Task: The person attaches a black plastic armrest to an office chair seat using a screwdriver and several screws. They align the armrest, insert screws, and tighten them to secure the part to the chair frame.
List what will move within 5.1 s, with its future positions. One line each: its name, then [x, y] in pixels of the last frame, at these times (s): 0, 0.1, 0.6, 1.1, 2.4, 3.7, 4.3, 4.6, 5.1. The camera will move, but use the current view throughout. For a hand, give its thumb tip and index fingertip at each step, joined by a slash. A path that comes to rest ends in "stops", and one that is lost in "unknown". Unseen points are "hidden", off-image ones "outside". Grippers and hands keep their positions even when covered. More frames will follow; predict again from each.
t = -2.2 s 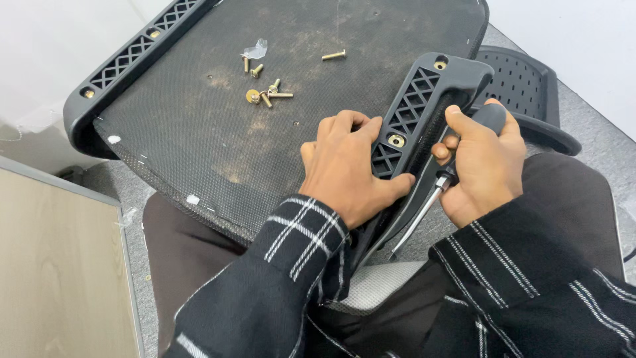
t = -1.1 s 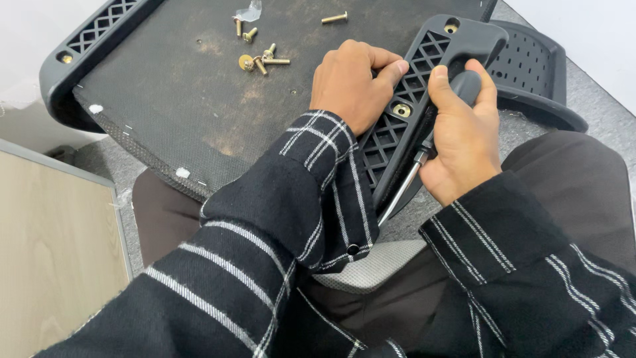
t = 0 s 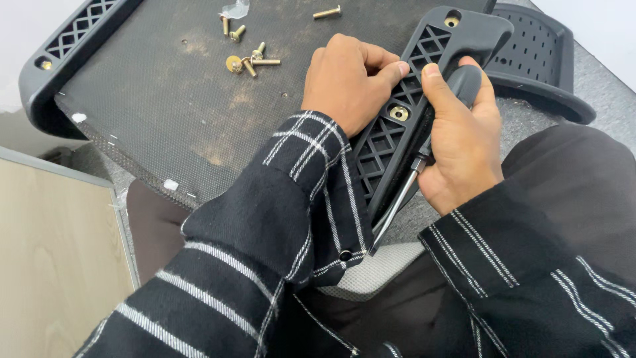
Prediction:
black-handled screwdriver: [423, 154] [424, 153] [428, 147] [444, 109] [294, 56] [398, 106] [409, 98] [413, 99] [422, 93]
brass screw: [267, 62] [267, 62] [267, 62] [267, 62] [268, 62] [329, 55] [366, 73] [367, 73] [374, 78]
left hand: [403, 63]/[397, 63] [401, 63]/[395, 63] [397, 64]/[389, 64] [376, 65]/[370, 52] [267, 70]/[257, 61] [323, 45]/[315, 33] [365, 84]/[359, 67] [367, 84]/[357, 67] [370, 90]/[368, 69]
right hand: [437, 69]/[459, 54] [441, 65]/[457, 51] [445, 60]/[455, 49] [444, 1]/outside [276, 69]/[280, 60] [390, 21]/outside [408, 23]/outside [414, 23]/outside [425, 16]/outside

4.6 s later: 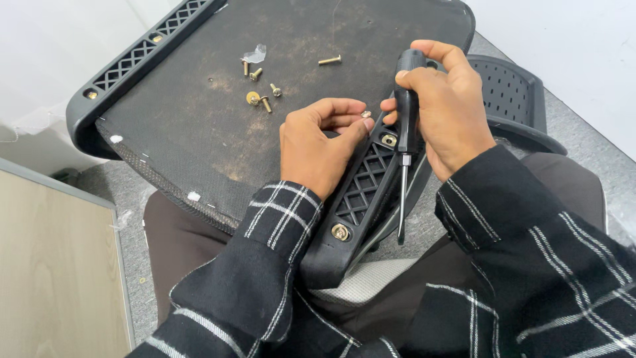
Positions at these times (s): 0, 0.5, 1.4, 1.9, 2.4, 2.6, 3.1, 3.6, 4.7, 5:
black-handled screwdriver: [406, 137] [414, 133] [430, 113] [460, 66] [479, 19] [465, 10] [445, 13] stops
brass screw: [366, 114] [371, 120] [395, 131] [392, 133] [388, 134] [388, 131] [388, 133] stops
left hand: [366, 123]/[357, 109] [368, 129]/[366, 111] [393, 136]/[395, 119] [396, 144]/[387, 129] [391, 143]/[386, 129] [393, 140]/[386, 127] [394, 143]/[385, 127] stops
right hand: [407, 75]/[411, 45] [416, 70]/[423, 37] [445, 51]/[458, 14] outside outside outside outside outside outside outside

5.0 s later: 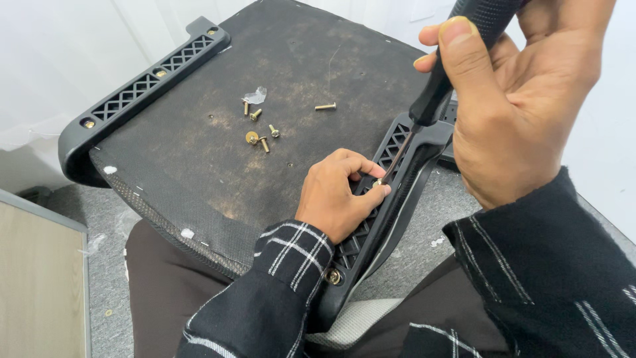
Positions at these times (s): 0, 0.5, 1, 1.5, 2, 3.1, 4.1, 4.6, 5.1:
black-handled screwdriver: [434, 92] [433, 91] [430, 91] [430, 97] [430, 96] [424, 90] [416, 91] [421, 91] [416, 94]
right hand: [467, 64]/outside [464, 65]/[502, 0] [462, 65]/[494, 6] [458, 70]/[486, 14] [458, 69]/[481, 16] [453, 50]/outside [440, 51]/[445, 7] [451, 52]/[454, 7] [444, 59]/[452, 9]

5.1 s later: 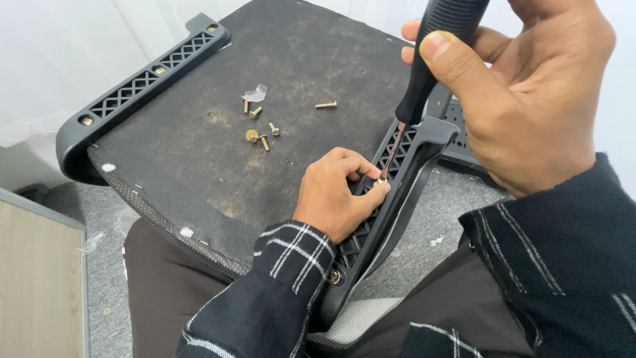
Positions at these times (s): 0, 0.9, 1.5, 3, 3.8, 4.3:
right hand: [447, 53]/[456, 2] [449, 36]/outside [446, 42]/outside [447, 54]/outside [422, 56]/outside [440, 73]/[453, 1]

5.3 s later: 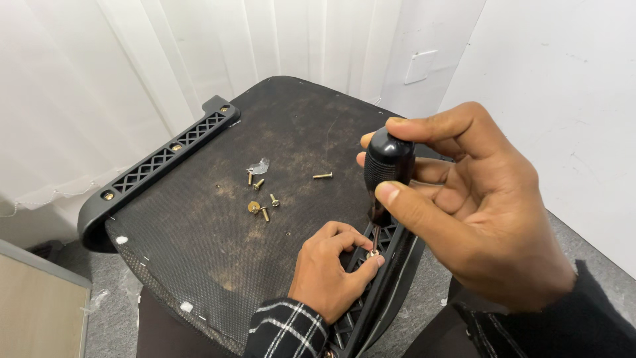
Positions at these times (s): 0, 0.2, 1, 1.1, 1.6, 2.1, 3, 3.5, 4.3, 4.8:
black-handled screwdriver: [385, 194] [386, 194] [382, 193] [383, 194] [396, 187] [394, 188] [399, 188] [392, 187] [393, 189] [393, 193]
right hand: [391, 196]/[400, 143] [380, 196]/[398, 144] [375, 195]/[385, 121] [369, 196]/[370, 139] [393, 179]/[404, 129] [403, 182]/[404, 130] [399, 180]/[413, 129] [388, 178]/[395, 125] [401, 181]/[408, 125] [398, 185]/[411, 129]

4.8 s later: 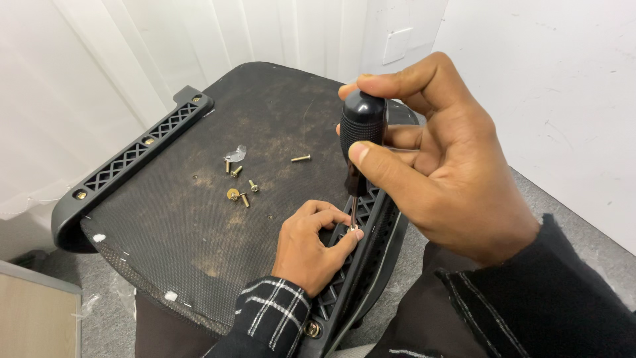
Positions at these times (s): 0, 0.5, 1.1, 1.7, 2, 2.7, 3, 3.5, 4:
left hand: [357, 233]/[348, 226] [358, 232]/[349, 227] [357, 232]/[351, 224] [361, 236]/[353, 224] [358, 233]/[352, 229] [356, 234]/[352, 224] [357, 235]/[351, 222] [363, 241]/[345, 212] [364, 242]/[343, 209]
right hand: [363, 150]/[372, 93] [360, 152]/[374, 99] [343, 157]/[343, 95] [355, 140]/[363, 91] [370, 145]/[363, 92] [361, 142]/[369, 84] [369, 138]/[372, 78] [369, 139]/[383, 85] [364, 137]/[379, 89]

